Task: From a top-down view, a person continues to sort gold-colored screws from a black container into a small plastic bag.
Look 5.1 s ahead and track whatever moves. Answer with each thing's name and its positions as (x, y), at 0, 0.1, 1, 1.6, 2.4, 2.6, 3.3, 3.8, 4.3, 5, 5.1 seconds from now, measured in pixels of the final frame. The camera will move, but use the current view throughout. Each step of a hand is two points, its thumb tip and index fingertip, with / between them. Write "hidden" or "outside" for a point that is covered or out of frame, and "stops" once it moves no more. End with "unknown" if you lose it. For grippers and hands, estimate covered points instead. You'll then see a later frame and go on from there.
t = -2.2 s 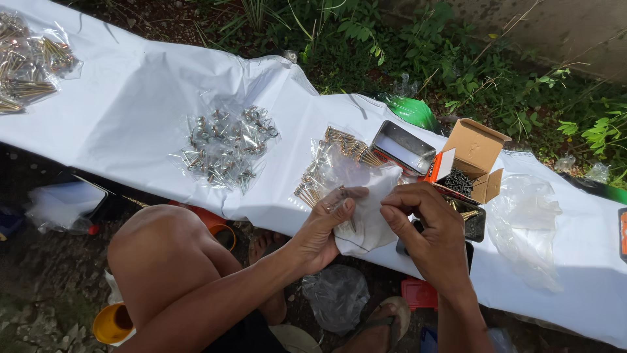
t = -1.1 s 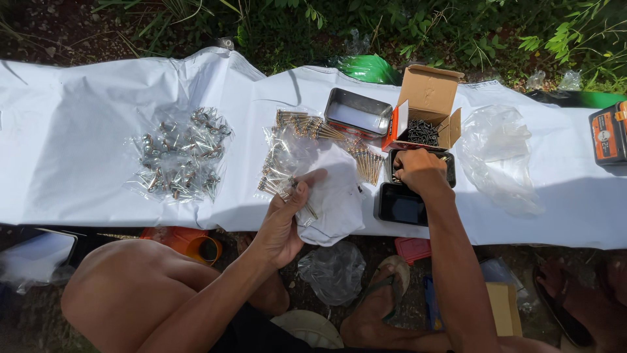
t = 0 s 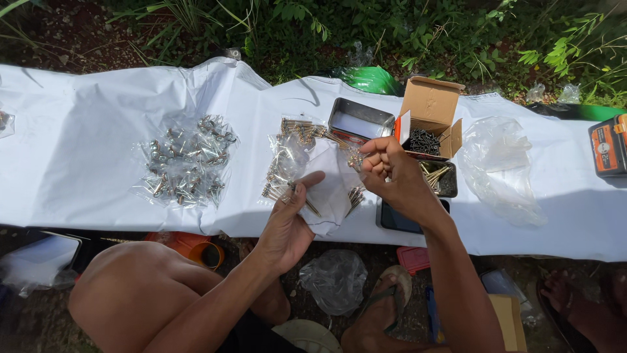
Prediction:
white cloth: (328, 188) (321, 185) (326, 191) (325, 194) (330, 202) (329, 202) (336, 213) (338, 217) (335, 214) (334, 202) (333, 199)
small clear plastic bag: (315, 186) (314, 188) (313, 184) (318, 188) (320, 192) (319, 192) (326, 195) (328, 201) (326, 196) (322, 187) (321, 186)
gold screw: (308, 201) (308, 203) (306, 206) (304, 202) (305, 203) (305, 203) (313, 211) (317, 212) (311, 206) hidden hidden
gold screw: (361, 162) (360, 163) (357, 170) (344, 177) (388, 149) (375, 160) (341, 197) (340, 201) (315, 205) hidden hidden
left hand: (300, 185)/(317, 174) (300, 186)/(315, 174) (299, 189)/(314, 183) (295, 186)/(312, 180) (303, 184)/(324, 180) (305, 186)/(325, 178) (315, 196)/(337, 184) (315, 194)/(334, 188) (312, 197)/(331, 183) (307, 187)/(326, 174) (305, 187)/(323, 174)
right hand: (367, 178)/(362, 148) (330, 194)/(326, 169) (362, 152)/(368, 140) (332, 180)/(337, 174) (406, 138)/(419, 126) (390, 148)/(407, 138) (347, 182)/(346, 173) (352, 179)/(346, 175) (395, 156)/(390, 147) (419, 172)/(421, 173) (421, 168)/(424, 170)

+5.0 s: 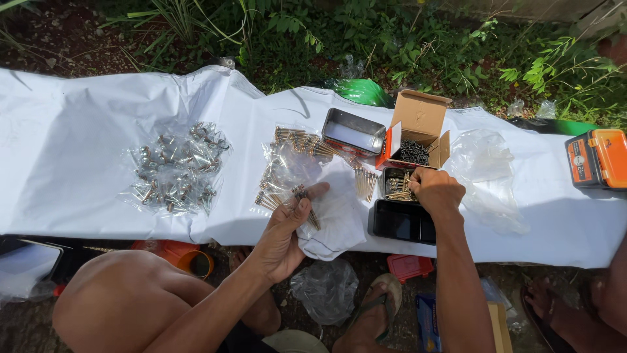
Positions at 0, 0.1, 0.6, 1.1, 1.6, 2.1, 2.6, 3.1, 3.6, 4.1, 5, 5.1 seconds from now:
white cloth: (332, 213) (330, 210) (318, 201) (307, 195) (306, 184) (298, 187) (287, 183) (294, 181) (285, 171) (316, 193) (330, 220) (330, 220)
small clear plastic bag: (320, 198) (318, 197) (309, 191) (295, 183) (295, 182) (283, 172) (267, 166) (272, 159) (265, 160) (303, 183) (317, 201) (318, 202)
gold screw: hidden hidden (383, 161) (375, 168) hidden hidden hidden hidden (330, 182) (344, 160) (380, 173) (377, 171)
left hand: (305, 198)/(323, 185) (303, 197)/(321, 185) (301, 195)/(315, 181) (281, 184)/(295, 170) (283, 186)/(298, 170) (267, 177)/(283, 165) (250, 172)/(263, 168) (254, 166)/(270, 168) (245, 169)/(263, 159) (281, 185)/(301, 176) (313, 204)/(322, 203) (313, 205)/(323, 203)
right hand: (411, 183)/(414, 184) (413, 179)/(416, 182) (410, 157)/(406, 159) (377, 162)/(377, 165) (305, 195)/(309, 191) (296, 202)/(295, 198) (295, 208)/(298, 202) (305, 208)/(308, 201) (331, 181)/(330, 177) (345, 164)/(349, 156) (398, 169)/(416, 159) (394, 167)/(412, 159)

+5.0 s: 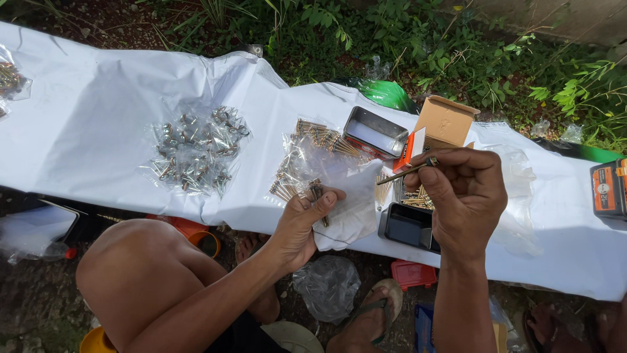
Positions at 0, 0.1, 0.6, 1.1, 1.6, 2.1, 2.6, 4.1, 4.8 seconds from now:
white cloth: (347, 214) (346, 214) (346, 215) (347, 216) (352, 220) (343, 208) (341, 208) (314, 168) (299, 156)
small clear plastic bag: (336, 194) (336, 195) (338, 197) (340, 201) (347, 204) (338, 188) (331, 189) (292, 149) (276, 144)
gold screw: (407, 172) (403, 169) (371, 187) (363, 189) (368, 201) (336, 197) (328, 195) hidden hidden
left hand: (332, 196)/(340, 196) (332, 197)/(341, 197) (334, 188)/(346, 190) (332, 190)/(345, 188) (337, 194)/(354, 193) (320, 179)/(340, 176) (314, 184)/(335, 175) (278, 155)/(293, 151) (259, 143)/(274, 137)
right hand: (426, 169)/(445, 162) (421, 167)/(440, 162) (379, 174)/(391, 165) (379, 174)/(384, 164) (377, 185)/(379, 178) (395, 166)/(390, 156) (383, 192)/(381, 184) (320, 195)/(320, 192) (323, 201)/(325, 196)

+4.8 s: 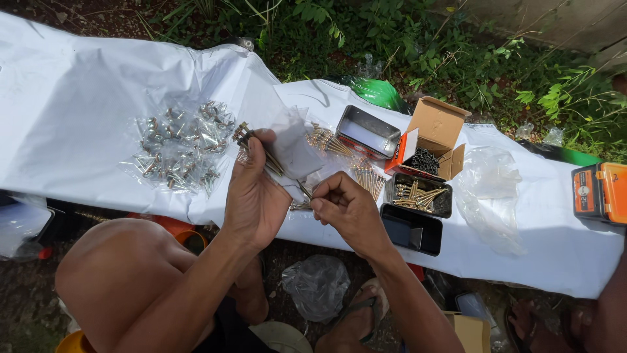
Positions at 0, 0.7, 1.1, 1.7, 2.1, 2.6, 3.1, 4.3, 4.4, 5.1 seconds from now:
white cloth: (293, 155) (328, 167) (335, 185) (350, 211) (347, 213) (346, 218) (349, 226) (340, 197) (338, 192) (319, 164)
small clear plastic bag: (269, 142) (309, 162) (324, 178) (340, 197) (337, 195) (340, 196) (342, 202) (325, 187) (322, 185) (302, 165)
gold screw: (307, 191) (351, 155) (417, 142) (418, 172) (365, 185) (344, 204) (335, 207) hidden hidden hidden
gold screw: hidden hidden hidden hidden hidden hidden hidden (442, 162) (425, 169) hidden
left hand: (252, 141)/(267, 135) (296, 167)/(314, 166) (307, 179)/(329, 172) (325, 196)/(348, 188) (326, 188)/(346, 189) (326, 188)/(346, 186) (331, 198)/(347, 194) (310, 187)/(328, 176) (308, 184)/(326, 173) (284, 174)/(303, 160)
right hand: (317, 202)/(319, 197) (334, 174)/(345, 173) (435, 151)/(429, 137) (433, 175)/(466, 163) (379, 174)/(393, 163) (372, 185)/(373, 182) (372, 208)/(345, 187) (450, 157)/(449, 163) (437, 160)/(435, 165) (314, 195)/(309, 181)

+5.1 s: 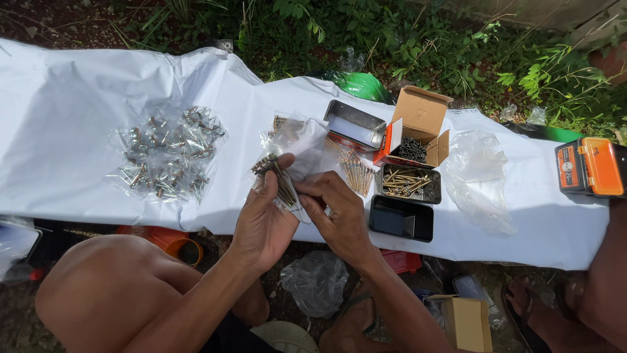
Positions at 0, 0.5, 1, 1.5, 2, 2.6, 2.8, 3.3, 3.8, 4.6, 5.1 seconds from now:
white cloth: (304, 162) (291, 167) (293, 167) (329, 199) (345, 216) (331, 214) (336, 213) (332, 218) (335, 235) (334, 243) (353, 256)
small clear plastic bag: (288, 164) (268, 150) (269, 148) (317, 185) (339, 205) (320, 199) (324, 199) (323, 201) (329, 217) (317, 190) (317, 190)
gold screw: hidden hidden hidden (412, 158) (385, 176) (327, 202) (324, 203) hidden hidden hidden hidden
left hand: (270, 174)/(289, 159) (250, 160)/(270, 145) (255, 158)/(274, 147) (301, 187)/(322, 177) (321, 202)/(342, 196) (312, 191)/(329, 189) (318, 192)/(333, 192) (326, 199)/(331, 202) (338, 214)/(334, 226) (333, 241)/(345, 233) (338, 252)/(354, 256)
right hand: (300, 193)/(294, 179) (302, 195)/(305, 191) (299, 200)/(304, 190) (443, 153)/(468, 148) (407, 170)/(434, 164) (368, 182)/(351, 175) (359, 201)/(347, 154) (345, 201)/(347, 156) (342, 203)/(343, 193) (327, 159)/(330, 160) (311, 171)/(311, 145)

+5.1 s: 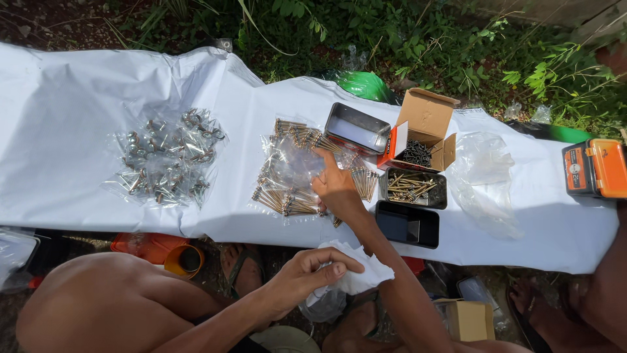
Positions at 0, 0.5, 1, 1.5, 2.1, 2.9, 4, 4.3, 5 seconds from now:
white cloth: (361, 270) (364, 274) (364, 270) (316, 193) (336, 202) (344, 201) (334, 190) (331, 187) (333, 171)
small clear plastic bag: hidden hidden (349, 135) (345, 156) (351, 190) (346, 194) (329, 182) (327, 178) (327, 164)
gold screw: hidden hidden hidden hidden hidden hidden hidden (404, 163) (340, 184)
left hand: (345, 266)/(362, 269) (350, 275)/(366, 279) (351, 271)/(366, 276) (314, 201)/(316, 175) (346, 197)/(344, 187) (338, 192)/(339, 191) (313, 180)/(320, 184) (310, 177)/(316, 181) (313, 170)/(322, 172)
right hand: (315, 178)/(314, 150) (355, 143)/(357, 123) (358, 143)/(360, 144) (362, 158)/(352, 150) (362, 192)/(359, 165) (377, 188)/(375, 180) (395, 184)/(400, 183) (409, 164)/(414, 162) (333, 190)/(335, 179)

